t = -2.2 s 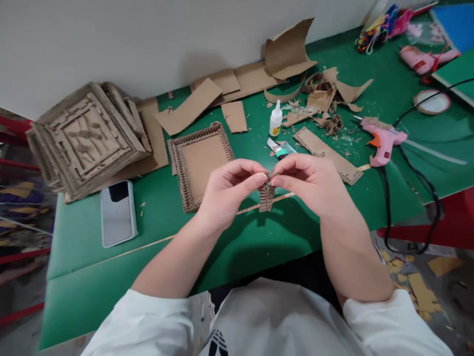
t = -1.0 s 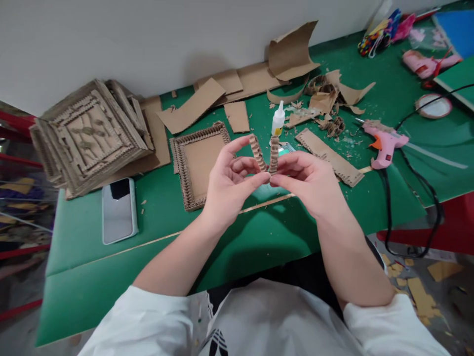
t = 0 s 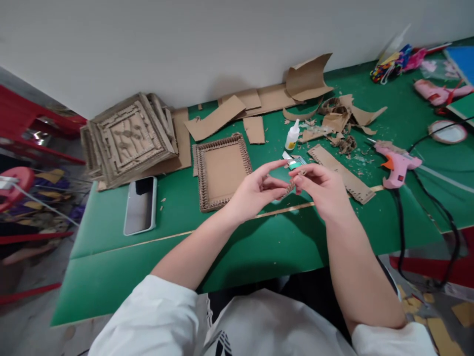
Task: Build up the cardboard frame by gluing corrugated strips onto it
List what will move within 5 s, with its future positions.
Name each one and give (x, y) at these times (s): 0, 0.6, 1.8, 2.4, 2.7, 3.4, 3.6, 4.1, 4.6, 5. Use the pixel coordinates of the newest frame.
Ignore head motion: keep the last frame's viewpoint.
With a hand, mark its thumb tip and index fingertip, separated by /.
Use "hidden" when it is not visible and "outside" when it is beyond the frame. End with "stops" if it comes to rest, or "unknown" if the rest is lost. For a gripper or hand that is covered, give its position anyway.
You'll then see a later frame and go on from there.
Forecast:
short corrugated cardboard strip: (290, 187) (274, 179) (221, 156) (222, 156) (222, 156) (222, 156) (220, 157) (222, 156) stops
short corrugated cardboard strip: (281, 171) (272, 179) stops
unfinished cardboard frame with corrugated border: (224, 171) (226, 175) (232, 182) stops
left hand: (287, 191)/(288, 162) (241, 193)/(233, 181) (209, 158)/(210, 160) (211, 159)/(211, 160) (213, 160)/(213, 161) (214, 160)/(212, 162) (209, 157)/(209, 160) (211, 159)/(212, 161) stops
right hand: (291, 176)/(290, 174) (275, 176)/(281, 171) (230, 151)/(230, 154) (231, 153)/(231, 156) (230, 153)/(231, 156) (231, 153)/(231, 156) (231, 150)/(230, 152) (233, 153)/(233, 155) stops

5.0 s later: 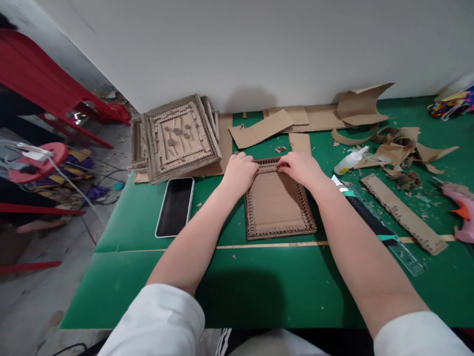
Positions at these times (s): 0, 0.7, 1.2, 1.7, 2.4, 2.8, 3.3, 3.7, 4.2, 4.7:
short corrugated cardboard strip: (268, 169) (271, 172) (275, 164) (274, 162) (270, 163) (270, 161) (268, 161) (269, 161) (267, 161) (239, 171)
left hand: (257, 170)/(255, 174) (261, 172)/(260, 172) (265, 169)/(264, 169) (272, 164)/(272, 161) (271, 165)/(273, 167) (270, 163)/(272, 161) (271, 164)/(271, 166) (271, 164)/(272, 166) (273, 162)/(274, 162) (241, 171)/(242, 166)
right hand: (280, 167)/(278, 168) (295, 159)/(294, 161) (286, 163)/(284, 158) (279, 161)/(275, 162) (275, 162)/(269, 163) (277, 160)/(269, 161) (276, 161)/(270, 162) (276, 160)/(270, 162) (274, 159)/(272, 160) (384, 138)/(400, 121)

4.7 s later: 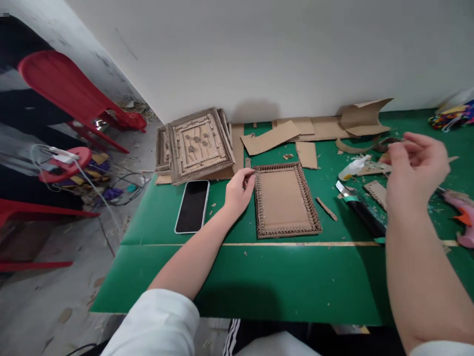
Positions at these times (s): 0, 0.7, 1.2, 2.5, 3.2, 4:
small white glue bottle: (354, 168) (347, 150) (372, 166) (282, 163) (283, 162) (307, 159)
short corrugated cardboard strip: (252, 175) (255, 175) (261, 174) (259, 164) (254, 162) (275, 196)
left hand: (253, 175)/(254, 171) (257, 175)/(256, 175) (260, 178)/(259, 178) (258, 171)/(258, 172) (259, 169)/(258, 169) (274, 193)/(275, 191)
right hand: (382, 149)/(396, 135) (340, 161)/(343, 155) (366, 174)/(373, 168) (271, 160)/(288, 165) (273, 159)/(288, 163) (326, 164)/(310, 158)

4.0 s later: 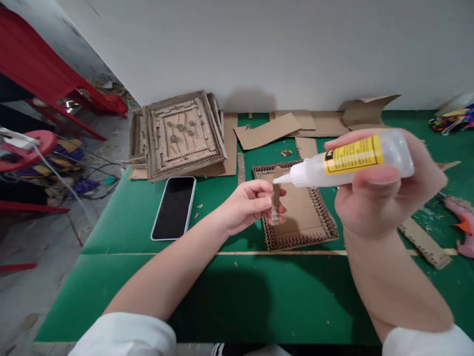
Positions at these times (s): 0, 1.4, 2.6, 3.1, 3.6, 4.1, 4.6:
small white glue bottle: (348, 161) (315, 171) (353, 167) (347, 167) (344, 165) stops
short corrugated cardboard strip: (276, 203) (275, 185) (281, 204) (285, 208) (285, 209) stops
left hand: (275, 201)/(275, 196) (277, 190)/(279, 179) (281, 201)/(285, 203) (285, 203)/(285, 208) (284, 202)/(291, 205) (286, 204)/(294, 205) (287, 205)/(295, 206)
right hand: (378, 171)/(330, 157) (309, 138)/(289, 154) (366, 151)/(327, 162) (358, 157)/(327, 166) (351, 145)/(326, 166) (376, 146)/(331, 149) (362, 158)/(326, 151)

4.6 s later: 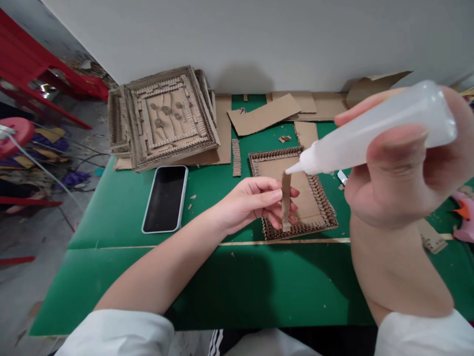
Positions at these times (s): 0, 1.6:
small white glue bottle: (372, 133) (370, 153)

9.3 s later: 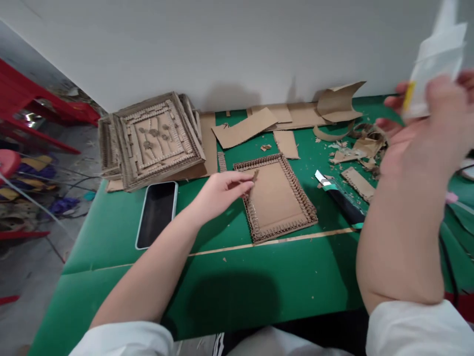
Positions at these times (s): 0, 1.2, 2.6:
short corrugated cardboard strip: (254, 179) (268, 168) (262, 169)
left hand: (256, 182)/(258, 179) (260, 170)/(259, 174) (255, 174)/(252, 176)

